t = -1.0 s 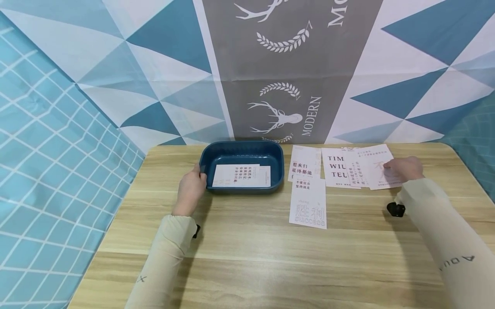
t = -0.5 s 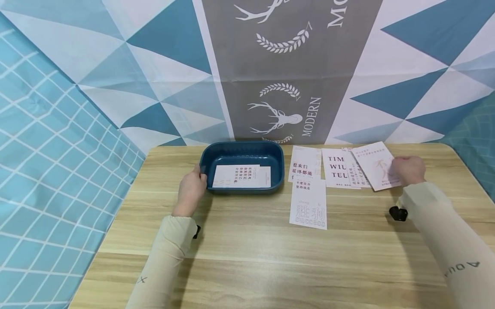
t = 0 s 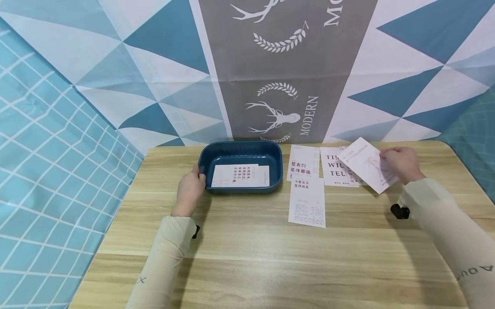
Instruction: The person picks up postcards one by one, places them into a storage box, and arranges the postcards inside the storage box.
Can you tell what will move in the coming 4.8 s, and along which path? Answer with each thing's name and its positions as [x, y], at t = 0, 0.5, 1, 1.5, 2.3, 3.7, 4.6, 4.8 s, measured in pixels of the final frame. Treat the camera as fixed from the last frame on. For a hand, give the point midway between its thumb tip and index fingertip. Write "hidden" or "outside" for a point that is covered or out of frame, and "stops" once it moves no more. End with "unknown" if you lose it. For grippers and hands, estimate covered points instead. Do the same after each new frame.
white postcard with large gold characters: [369, 165] [355, 167] [345, 170] [343, 172] [334, 174] [316, 170] [300, 168] [297, 166]
right hand: [381, 151] [360, 149] [346, 151] [340, 153] [328, 155] [310, 151] [293, 149] [290, 147]

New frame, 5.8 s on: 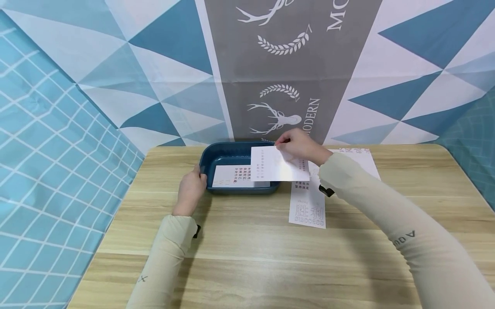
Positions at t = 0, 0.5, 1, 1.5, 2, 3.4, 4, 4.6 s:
white postcard with large gold characters: [279, 163] [276, 163] [270, 160] [264, 161] [256, 161] [244, 170] [240, 173] [238, 175]
right hand: [274, 146] [269, 145] [265, 143] [258, 144] [250, 145] [237, 156] [234, 162] [235, 165]

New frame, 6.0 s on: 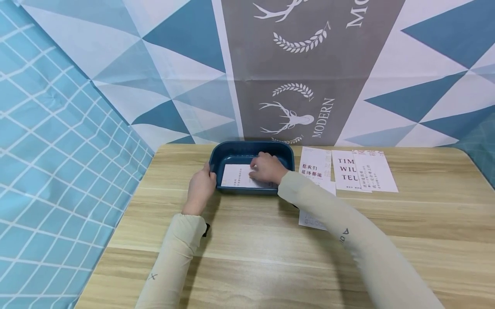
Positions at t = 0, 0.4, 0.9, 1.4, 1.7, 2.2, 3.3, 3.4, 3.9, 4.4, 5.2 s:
right hand: [245, 172] [251, 169] [262, 161] [280, 149] [300, 147] [334, 146] [385, 157] [387, 159] [390, 167] [384, 175] [383, 174]

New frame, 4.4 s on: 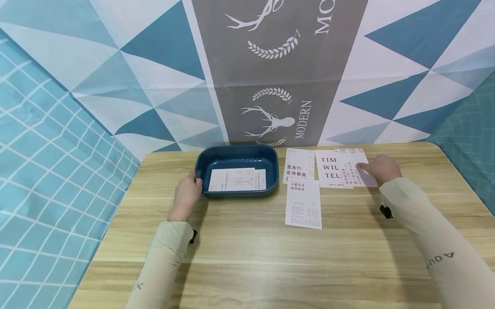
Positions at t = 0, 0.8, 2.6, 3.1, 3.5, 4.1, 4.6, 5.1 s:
white postcard with red text and orange-patterned end: [356, 167] [357, 166] hidden [357, 166] [347, 169] [332, 173] [330, 174] [320, 173]

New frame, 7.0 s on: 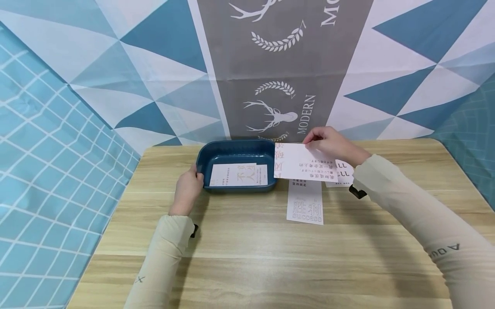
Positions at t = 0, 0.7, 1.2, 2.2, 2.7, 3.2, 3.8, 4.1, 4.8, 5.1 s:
white postcard with red text and orange-patterned end: [306, 161] [296, 160] [285, 157] [271, 158] [266, 158] [261, 158] [254, 160] [251, 160] [244, 167] [242, 170]
right hand: [304, 144] [295, 142] [284, 140] [269, 141] [265, 141] [260, 142] [253, 143] [249, 145] [242, 152] [241, 156]

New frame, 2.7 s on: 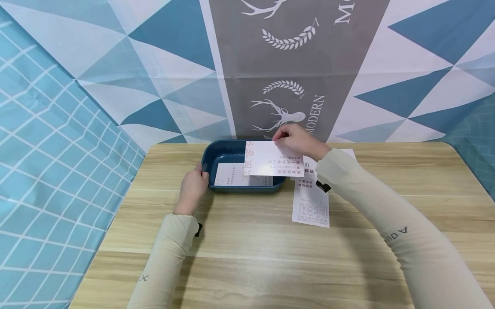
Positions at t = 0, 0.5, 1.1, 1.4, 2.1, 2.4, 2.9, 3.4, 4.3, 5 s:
white postcard with red text and orange-patterned end: [273, 159] [268, 159] [261, 160] [257, 160] [250, 167] [248, 170] [245, 173] stops
right hand: [272, 141] [267, 141] [260, 143] [256, 144] [248, 152] [247, 155] [244, 160] [243, 164] [244, 168] [246, 159]

